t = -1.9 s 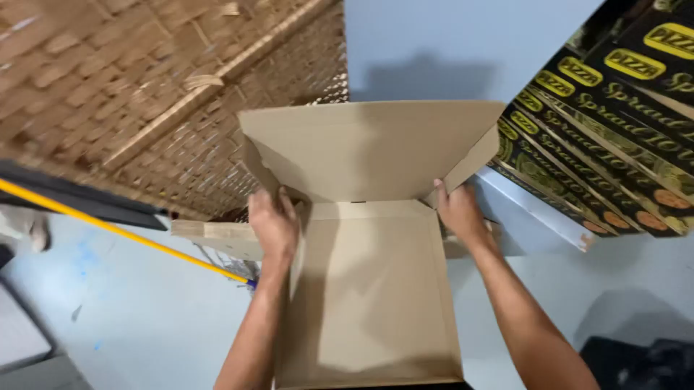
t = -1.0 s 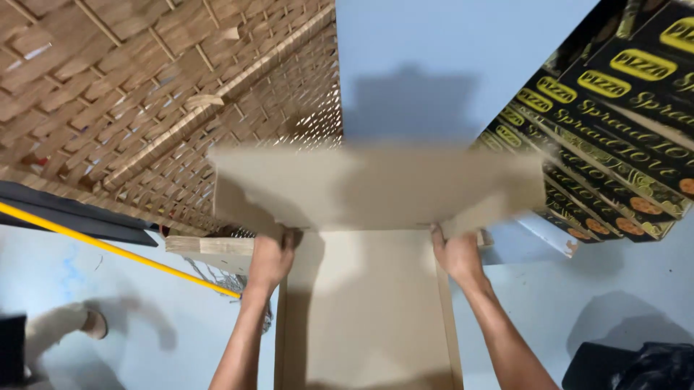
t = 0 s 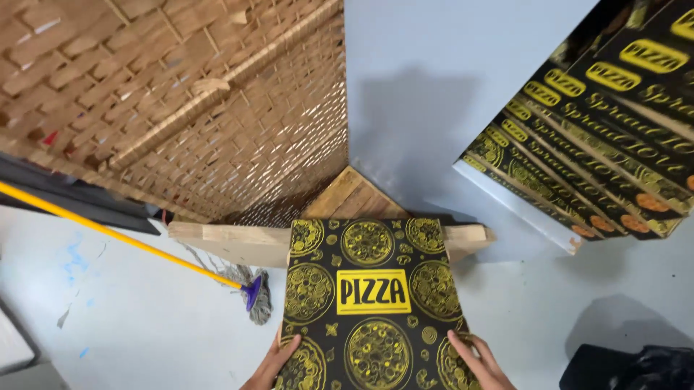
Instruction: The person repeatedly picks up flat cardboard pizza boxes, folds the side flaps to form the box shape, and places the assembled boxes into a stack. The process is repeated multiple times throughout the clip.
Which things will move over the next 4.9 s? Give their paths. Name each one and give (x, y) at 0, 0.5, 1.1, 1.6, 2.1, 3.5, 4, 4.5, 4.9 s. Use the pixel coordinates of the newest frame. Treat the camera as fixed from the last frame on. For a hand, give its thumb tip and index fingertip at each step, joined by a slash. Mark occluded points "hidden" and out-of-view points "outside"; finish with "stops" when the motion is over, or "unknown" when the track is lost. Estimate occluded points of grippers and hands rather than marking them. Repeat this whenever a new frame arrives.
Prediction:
black and yellow cardboard pizza box: (372, 303) (371, 289) (369, 235) (362, 226) (363, 248) hidden hidden hidden hidden
left hand: outside/(301, 333) (305, 377)/(292, 330) (307, 311)/(291, 272) (304, 299)/(295, 271) (292, 318)/(290, 291) (347, 290)/(340, 262) (317, 280)/(318, 247) (309, 276)/(316, 260) (314, 280)/(320, 274)
right hand: outside/(452, 329) (433, 370)/(444, 325) (423, 310)/(432, 271) (411, 299)/(424, 273) (425, 318)/(441, 285) unknown

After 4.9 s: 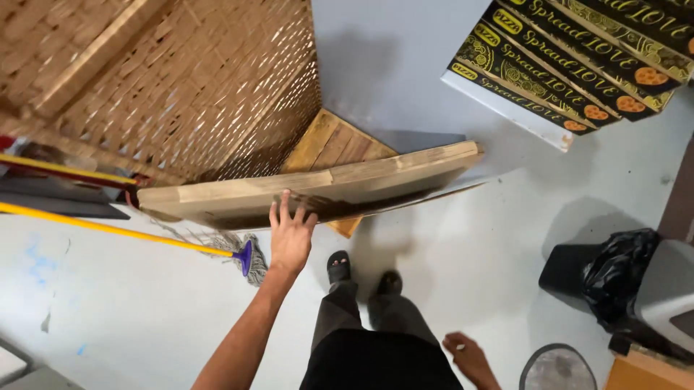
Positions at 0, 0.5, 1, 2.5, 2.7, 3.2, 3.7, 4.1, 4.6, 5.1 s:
black and yellow cardboard pizza box: (320, 214) (365, 159) (377, 283) (387, 334) (400, 362) (410, 366) (384, 316) (375, 296) stops
left hand: (306, 228)/(312, 221) (236, 302)/(228, 304) (276, 325)/(276, 308) outside outside outside outside outside outside outside
right hand: (443, 341)/(444, 340) (446, 314)/(466, 279) (481, 352)/(471, 318) outside outside outside outside outside outside/(489, 386) (471, 386)/outside

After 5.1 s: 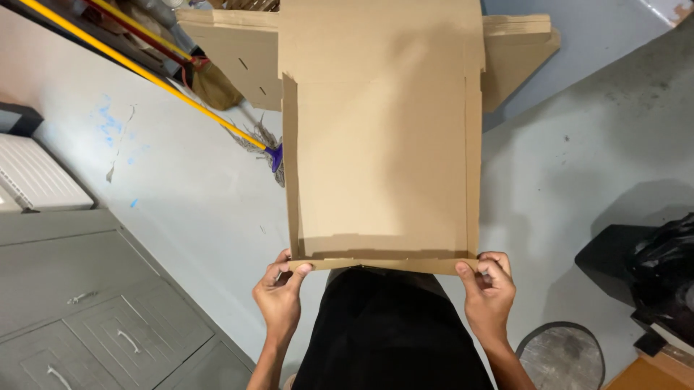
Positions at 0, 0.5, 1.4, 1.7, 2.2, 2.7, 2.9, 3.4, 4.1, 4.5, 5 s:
black and yellow cardboard pizza box: (382, 135) (381, 136) (388, 146) (385, 146) (382, 143) (381, 139) (378, 138) (374, 118) (376, 110) (377, 111) (379, 101)
left hand: (305, 264)/(304, 268) (302, 262)/(286, 262) (366, 272)/(351, 271) (364, 272)/(346, 264) (354, 271)/(335, 264) (351, 270)/(335, 266) (340, 271)/(334, 273) (279, 297)/(297, 291) (286, 92)/(298, 89) (291, 97)/(294, 88) (289, 85)/(287, 79)
right hand: (461, 263)/(472, 282) (461, 264)/(486, 258) (411, 272)/(425, 266) (411, 271)/(428, 267) (412, 255)/(420, 259) (407, 253)/(415, 260) (413, 269)/(409, 273) (467, 121)/(485, 92) (465, 98)/(462, 92) (474, 106)/(477, 94) (472, 90)/(477, 75)

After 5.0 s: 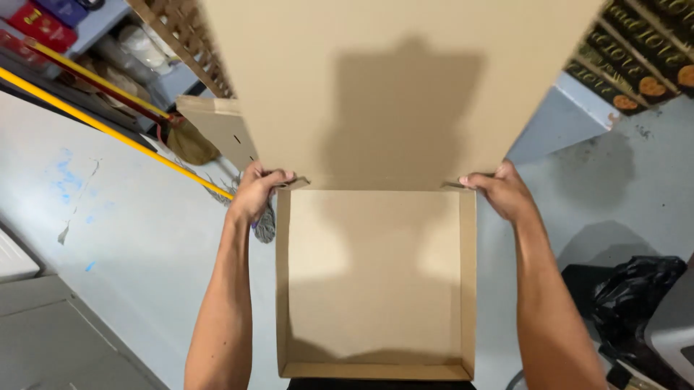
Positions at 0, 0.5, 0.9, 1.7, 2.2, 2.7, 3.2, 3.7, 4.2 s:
black and yellow cardboard pizza box: (377, 190) (375, 157) (391, 99) (377, 94) (378, 99) (382, 163) (386, 161) (383, 156) (383, 121)
left hand: (293, 177)/(289, 170) (290, 144)/(293, 128) (282, 47)/(275, 57) (302, 77)/(302, 85) (303, 76)/(299, 87) (317, 86)/(302, 107) (287, 69)/(299, 94) (294, 222)/(296, 173) (315, 199)/(305, 147)
right hand: (459, 180)/(461, 166) (460, 142)/(466, 128) (482, 66)/(490, 74) (447, 74)/(451, 71) (445, 88)/(451, 81) (454, 129)/(454, 105) (477, 119)/(460, 99) (455, 253)/(461, 185) (435, 214)/(458, 158)

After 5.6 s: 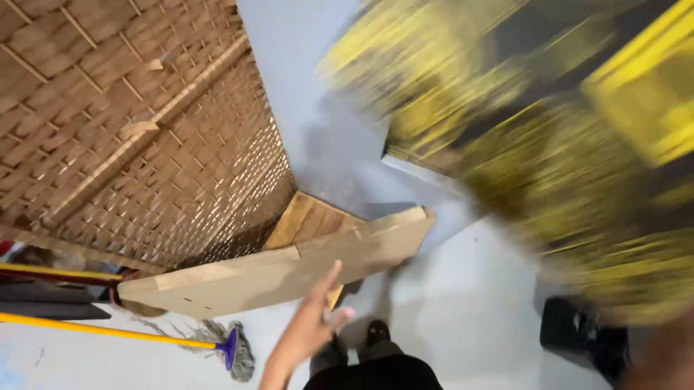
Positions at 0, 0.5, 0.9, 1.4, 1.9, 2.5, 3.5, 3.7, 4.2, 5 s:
black and yellow cardboard pizza box: (287, 276) (287, 276) (323, 274) (343, 269) (402, 256) (299, 320) outside outside outside outside
left hand: (351, 312)/(336, 268) (300, 278)/(296, 254) (294, 298)/(294, 271) (291, 290)/(293, 277) (234, 347)/(237, 345) (215, 367)/(211, 365) outside outside outside outside

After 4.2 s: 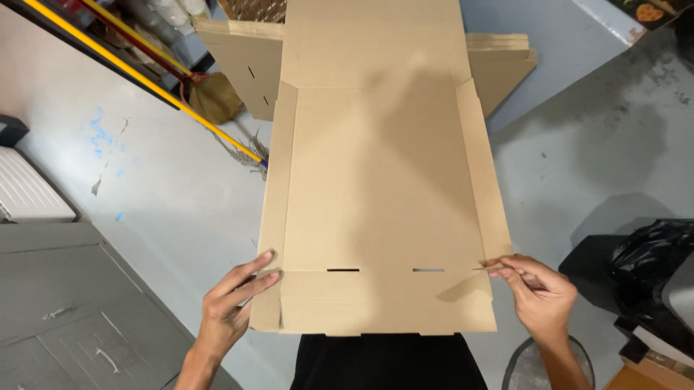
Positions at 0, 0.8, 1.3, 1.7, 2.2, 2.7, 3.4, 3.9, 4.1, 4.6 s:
black and yellow cardboard pizza box: (377, 157) (386, 153) (378, 148) (378, 139) (381, 139) (378, 162) (382, 163) (390, 133) (385, 149) (383, 134)
left hand: (270, 293)/(276, 275) (276, 293)/(307, 271) (304, 282)/(311, 264) (315, 270)/(312, 265) (315, 256)/(306, 259) (328, 261)/(306, 257) (340, 272)/(325, 267) (332, 302)/(343, 295) (241, 271)/(251, 268) (306, 116)/(317, 99)
right hand: (502, 270)/(502, 264) (472, 293)/(460, 276) (448, 293)/(436, 276) (440, 278)/(435, 272) (440, 265)/(452, 266) (424, 273)/(449, 261) (401, 277)/(418, 276) (465, 156)/(485, 130) (465, 147)/(474, 121) (464, 153)/(468, 130)

